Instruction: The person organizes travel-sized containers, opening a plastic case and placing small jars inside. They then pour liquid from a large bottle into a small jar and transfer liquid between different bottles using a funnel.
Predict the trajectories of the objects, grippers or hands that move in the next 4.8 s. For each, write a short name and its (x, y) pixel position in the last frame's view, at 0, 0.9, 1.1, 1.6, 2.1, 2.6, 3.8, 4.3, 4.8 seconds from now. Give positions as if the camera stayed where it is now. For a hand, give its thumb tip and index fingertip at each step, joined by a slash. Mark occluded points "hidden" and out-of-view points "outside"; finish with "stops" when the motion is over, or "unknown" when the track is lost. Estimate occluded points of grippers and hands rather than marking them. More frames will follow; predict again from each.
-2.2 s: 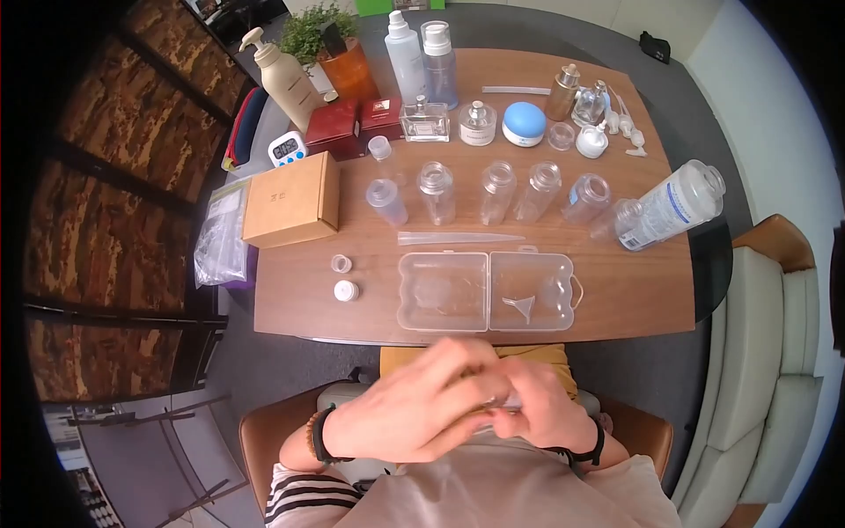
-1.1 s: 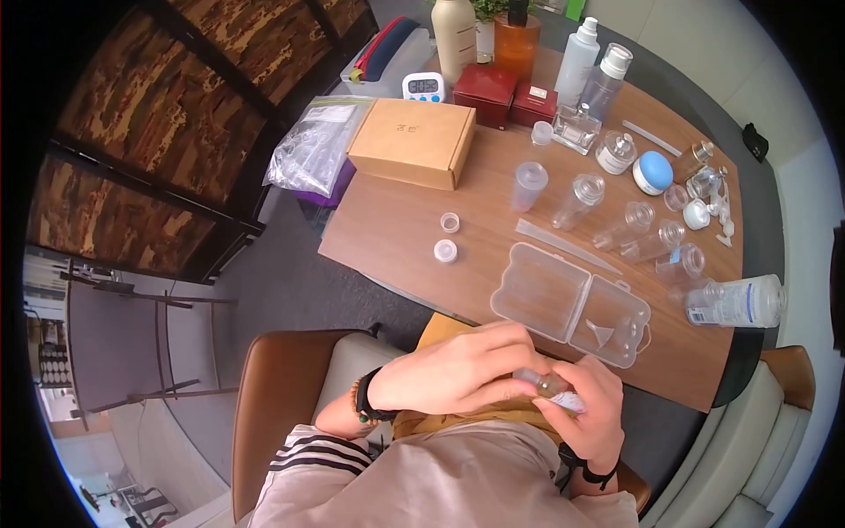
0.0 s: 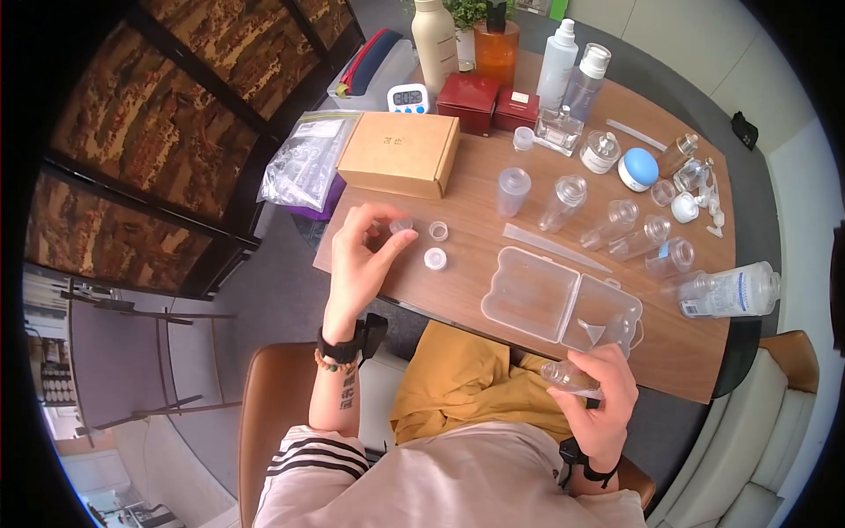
small clear bottle with label: (572, 379) (585, 383) (601, 383) (618, 401) (609, 387) (482, 152) (483, 153) (489, 162) (491, 156)
small clear bottle: (520, 152) (520, 152) (520, 152) (524, 150) (437, 98) (441, 353) (458, 369) (459, 367) (488, 378)
translucent bottle cap: (523, 137) (523, 137) (523, 137) (525, 132) (386, 91) (408, 358) (438, 377) (437, 374) (461, 382)
left hand: (411, 235)/(400, 219) (440, 267)/(450, 229) (442, 248)/(449, 209) (517, 140)/(546, 126) (407, 114)/(403, 78) (438, 376)/(412, 340) (456, 398)/(438, 359) (458, 391)/(438, 357) (488, 406)/(475, 352)
right hand: (551, 388)/(570, 356) (557, 392)/(582, 359) (570, 393)/(596, 359) (589, 408)/(619, 373) (590, 400)/(615, 355) (459, 192)/(457, 127) (503, 150)/(493, 136) (499, 156)/(493, 146) (484, 429)/(487, 356)

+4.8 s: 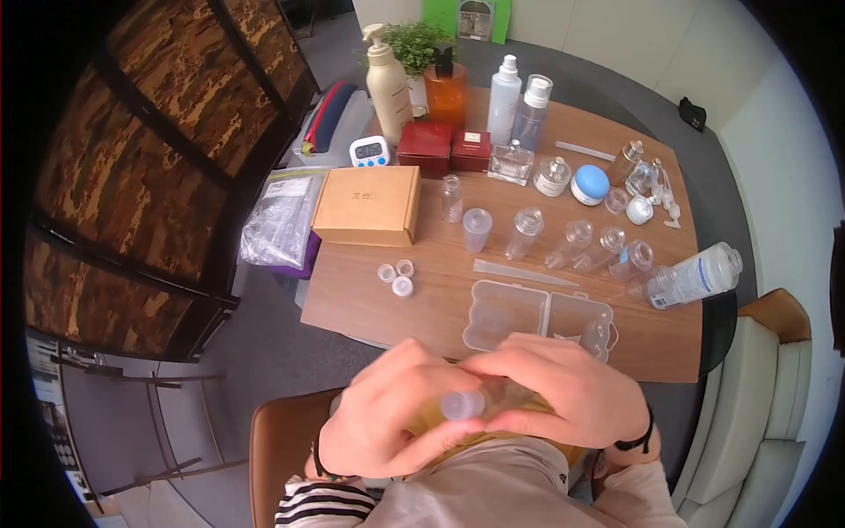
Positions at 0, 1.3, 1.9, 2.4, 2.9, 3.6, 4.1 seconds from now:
small clear bottle: (481, 399) (531, 392) (539, 404) (529, 395) (527, 397) (562, 267) (491, 178)
translucent bottle cap: (458, 405) (504, 387) (511, 401) (500, 380) (499, 386) (384, 312) (376, 296)
left hand: (485, 422)/(465, 378) (493, 403)/(503, 392) (517, 417)/(522, 386) (533, 384)/(519, 363) (513, 399)/(513, 381) (402, 316)/(377, 305) (386, 301)/(366, 301)
right hand: (485, 441)/(476, 380) (513, 411)/(513, 384) (528, 419)/(518, 405) (510, 410)/(520, 381) (520, 413)/(528, 379) (523, 323)/(540, 247) (503, 175)/(493, 151)

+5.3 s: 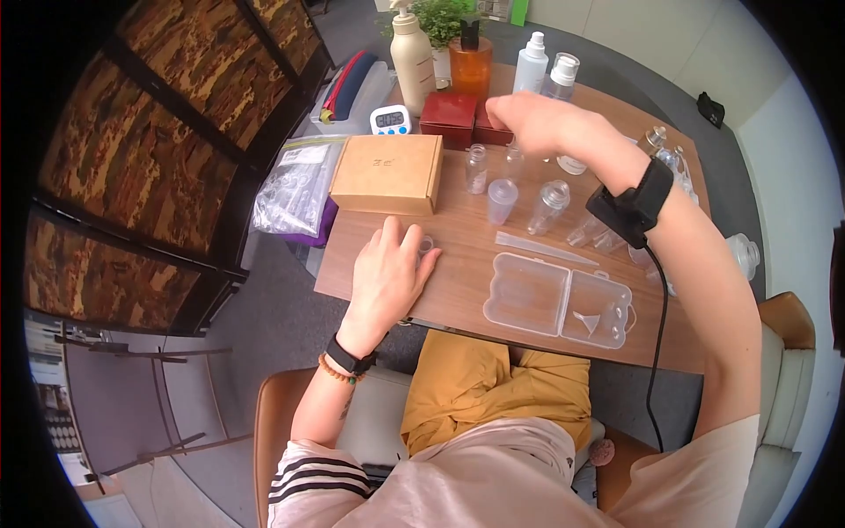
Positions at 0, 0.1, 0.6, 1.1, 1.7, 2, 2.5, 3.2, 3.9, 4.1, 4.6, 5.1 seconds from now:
translucent bottle cap: hidden hidden hidden hidden (703, 375) (750, 269) hidden hidden hidden hidden hidden hidden
translucent bottle cap: hidden hidden hidden hidden (712, 371) (744, 270) hidden hidden hidden hidden hidden hidden
small clear cap: (425, 244) (426, 246) hidden hidden (713, 371) (745, 269) hidden hidden hidden hidden hidden hidden
small white cap: hidden hidden hidden hidden (713, 371) (746, 269) hidden hidden hidden hidden hidden hidden
left hand: (433, 252)/(417, 242) (433, 254)/(415, 248) (429, 251)/(409, 249) (602, 397)/(607, 370) (585, 403)/(562, 373) (412, 274)/(403, 270) (433, 247)/(422, 242) (436, 247)/(427, 250) stops
right hand: (532, 145)/(506, 129) (532, 128)/(507, 108) (498, 366)/(502, 364) (606, 347)/(595, 357) (727, 361)/(721, 352) (754, 253)/(748, 257) (691, 177)/(692, 179) (691, 185)/(689, 173) (704, 191)/(700, 177) (703, 193)/(699, 179) stops

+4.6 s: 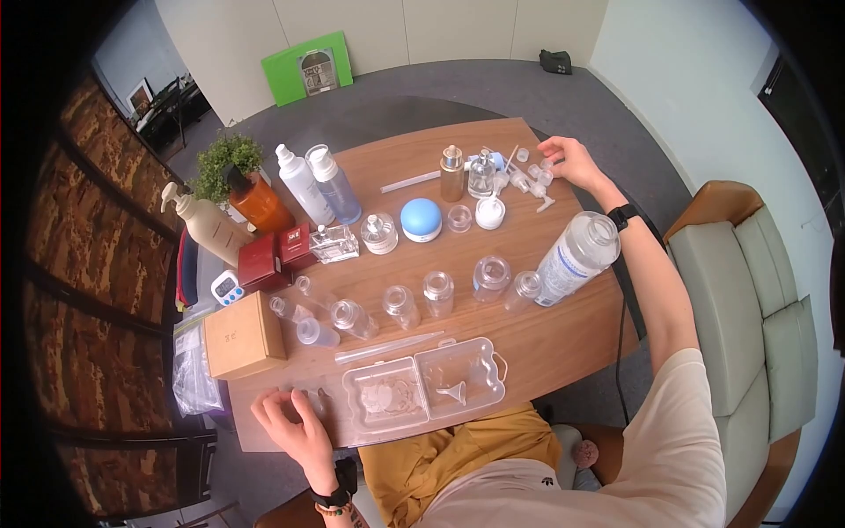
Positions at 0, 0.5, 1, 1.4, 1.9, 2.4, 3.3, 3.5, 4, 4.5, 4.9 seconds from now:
right hand: (549, 170)/(540, 149) (547, 173)/(538, 157) (549, 170)/(550, 163) (538, 155)/(537, 145) (522, 157)/(530, 150) (526, 162)/(529, 152) (522, 164)/(515, 148) (525, 164)/(517, 148) (652, 126)/(649, 162) (542, 342)/(562, 364) (522, 338)/(537, 339)

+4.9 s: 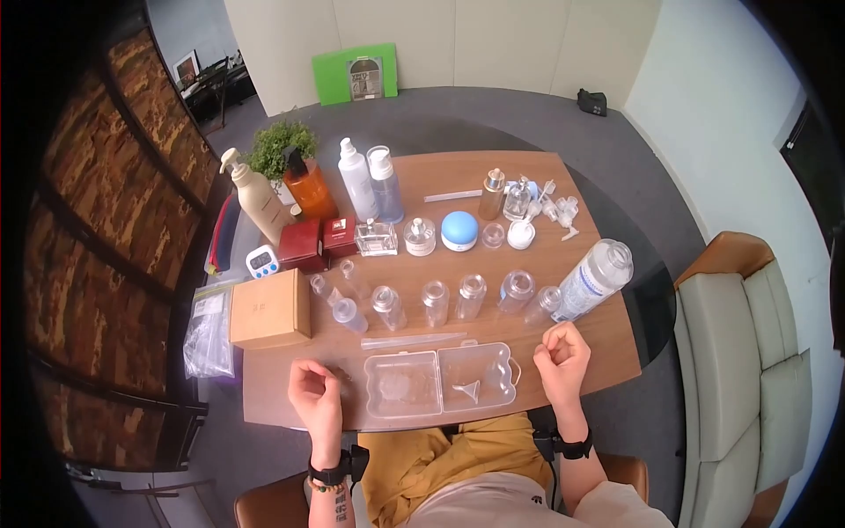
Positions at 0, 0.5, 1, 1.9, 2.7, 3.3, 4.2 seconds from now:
left hand: (331, 372)/(322, 372) (338, 374)/(325, 375) (336, 374)/(324, 379) (289, 366)/(316, 387) (306, 364)/(313, 400) (340, 368)/(319, 390) (344, 374)/(324, 381)
right hand: (537, 348)/(551, 350) (526, 352)/(537, 348) (526, 351)/(530, 346) (538, 332)/(539, 360) (523, 339)/(553, 365) (520, 340)/(551, 367) (545, 356)/(540, 368)

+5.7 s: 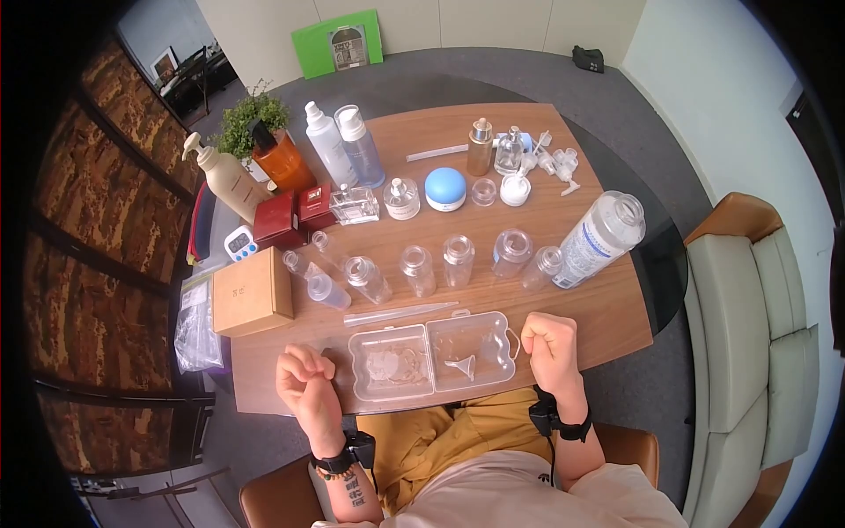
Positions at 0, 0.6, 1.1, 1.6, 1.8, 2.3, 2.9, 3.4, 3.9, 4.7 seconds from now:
left hand: (323, 370)/(304, 379) (320, 374)/(302, 381) (312, 373)/(306, 371) (314, 365)/(310, 365) (316, 368)/(311, 369) (320, 356)/(317, 357) (279, 300)/(267, 307) (265, 338)/(282, 367) (306, 373)/(313, 384) (305, 384)/(321, 367)

